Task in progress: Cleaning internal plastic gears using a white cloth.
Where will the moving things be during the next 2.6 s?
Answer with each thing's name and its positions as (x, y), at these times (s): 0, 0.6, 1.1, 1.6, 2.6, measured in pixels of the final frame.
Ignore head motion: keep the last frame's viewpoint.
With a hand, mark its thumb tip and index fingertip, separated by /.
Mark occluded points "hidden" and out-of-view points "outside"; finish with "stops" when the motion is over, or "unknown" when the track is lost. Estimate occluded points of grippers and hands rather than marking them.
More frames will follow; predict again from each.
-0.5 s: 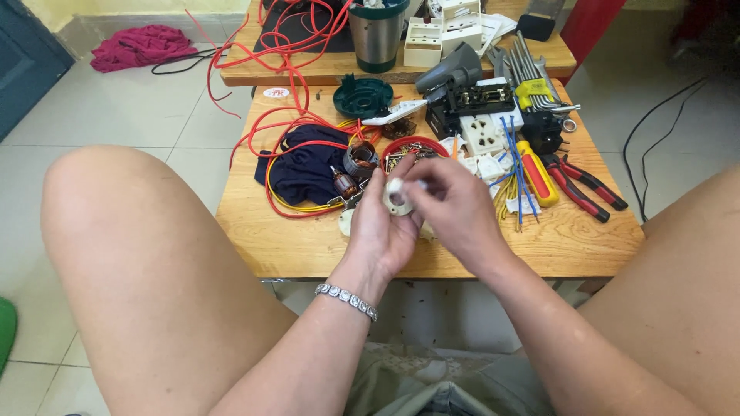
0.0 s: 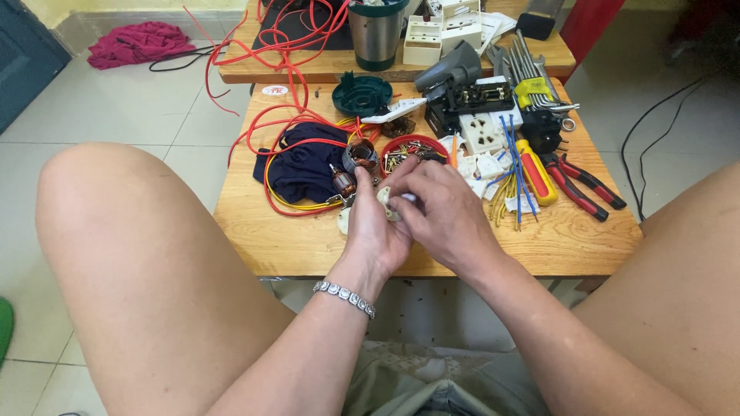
white plastic ring gear: (390, 203) (403, 199) (395, 205) (391, 220) (391, 193)
left hand: (354, 167)/(410, 159) (369, 165)/(421, 176) (347, 171)/(409, 168) (356, 178)/(406, 180) (370, 151)/(386, 148)
right hand: (396, 205)/(393, 198) (392, 195)/(388, 186) (388, 203)/(378, 195) (389, 216)/(382, 217) (394, 202)/(395, 197)

